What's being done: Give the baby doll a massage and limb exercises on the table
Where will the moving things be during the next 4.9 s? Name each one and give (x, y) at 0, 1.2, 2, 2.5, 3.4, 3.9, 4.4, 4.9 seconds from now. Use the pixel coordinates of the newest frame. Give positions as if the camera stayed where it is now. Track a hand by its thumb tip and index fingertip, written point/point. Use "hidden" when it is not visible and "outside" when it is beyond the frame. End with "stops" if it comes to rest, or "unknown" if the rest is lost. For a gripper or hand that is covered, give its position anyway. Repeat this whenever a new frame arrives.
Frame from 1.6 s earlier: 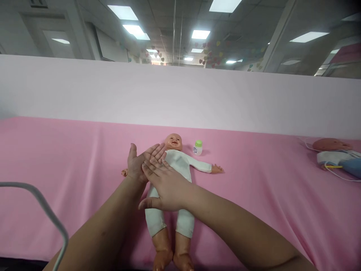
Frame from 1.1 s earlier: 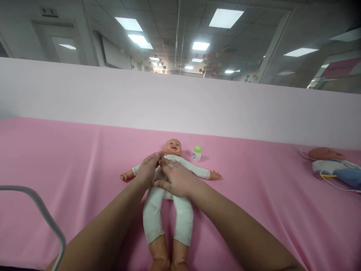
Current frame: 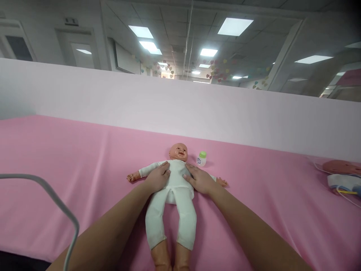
left hand: (170, 171)/(171, 165) (171, 167)/(170, 161) (172, 169)/(174, 162) (176, 179)/(179, 169) (179, 169)/(178, 163) (173, 168)/(174, 161) (174, 171)/(175, 162) (175, 171)/(173, 161)
right hand: (183, 176)/(184, 164) (185, 179)/(184, 165) (180, 177)/(181, 163) (186, 176)/(185, 169) (186, 176)/(184, 167) (178, 221)/(173, 188) (176, 174)/(179, 162) (186, 185)/(190, 169)

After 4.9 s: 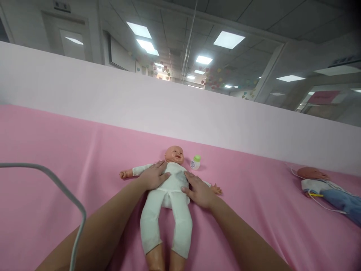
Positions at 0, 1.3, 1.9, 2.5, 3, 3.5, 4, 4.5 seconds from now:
left hand: (170, 173)/(168, 164) (165, 173)/(165, 165) (164, 174)/(166, 166) (131, 176)/(134, 168) (138, 166)/(130, 162) (134, 161)/(133, 160) (135, 159)/(134, 160) (135, 162)/(134, 160)
right hand: (182, 188)/(184, 172) (179, 202)/(169, 190) (176, 181)/(178, 167) (210, 190)/(204, 183) (211, 186)/(214, 172) (213, 176)/(214, 172) (212, 173)/(211, 176) (211, 177)/(211, 175)

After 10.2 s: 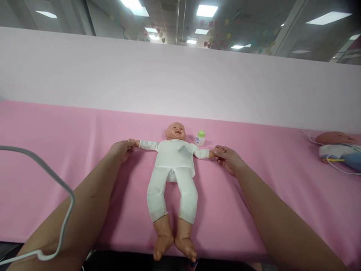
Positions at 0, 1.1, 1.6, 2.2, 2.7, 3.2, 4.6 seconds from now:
left hand: (136, 143)/(133, 142) (164, 158)/(173, 155) (153, 140)/(154, 139) (157, 144)/(157, 140) (164, 157)/(170, 149) (147, 138)/(147, 139) (155, 145)/(155, 141)
right hand: (213, 152)/(215, 150) (189, 162)/(178, 158) (206, 144)/(209, 139) (202, 148)/(209, 138) (189, 163)/(180, 161) unknown

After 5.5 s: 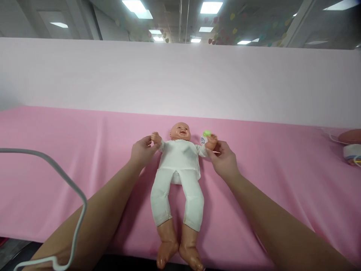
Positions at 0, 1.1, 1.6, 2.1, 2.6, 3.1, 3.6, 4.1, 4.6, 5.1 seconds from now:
left hand: (159, 144)/(158, 141) (144, 143)/(144, 141) (157, 142)/(157, 142) (167, 155)/(172, 148) (157, 143)/(158, 143) (146, 143)/(149, 143) (170, 154)/(173, 148) (169, 154)/(173, 146) (146, 139)/(148, 141) (146, 139)/(149, 141)
right hand: (207, 150)/(211, 144) (219, 145)/(219, 146) (211, 147)/(211, 142) (194, 164)/(186, 160) (216, 146)/(219, 141) (221, 149)/(220, 149) (199, 161)/(195, 154) (197, 162)/(192, 154) (218, 145)/(218, 148) (219, 144)/(217, 146)

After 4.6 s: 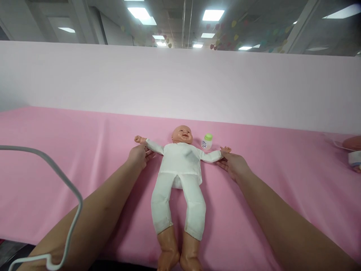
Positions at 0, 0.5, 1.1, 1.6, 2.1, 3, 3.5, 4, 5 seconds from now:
left hand: (148, 142)/(149, 144) (148, 141)/(151, 143) (173, 159)/(176, 153) (158, 146)/(158, 146) (142, 148)/(130, 142) outside/(170, 230) (131, 223)/(137, 204) (143, 242)/(143, 213) (164, 204)/(165, 184)
right hand: (220, 149)/(220, 152) (221, 148)/(219, 150) (195, 170)/(187, 166) (206, 157)/(206, 150) (219, 155)/(219, 151) (216, 154)/(218, 150) (216, 155)/(217, 150) (205, 155)/(206, 143) (198, 159)/(197, 150)

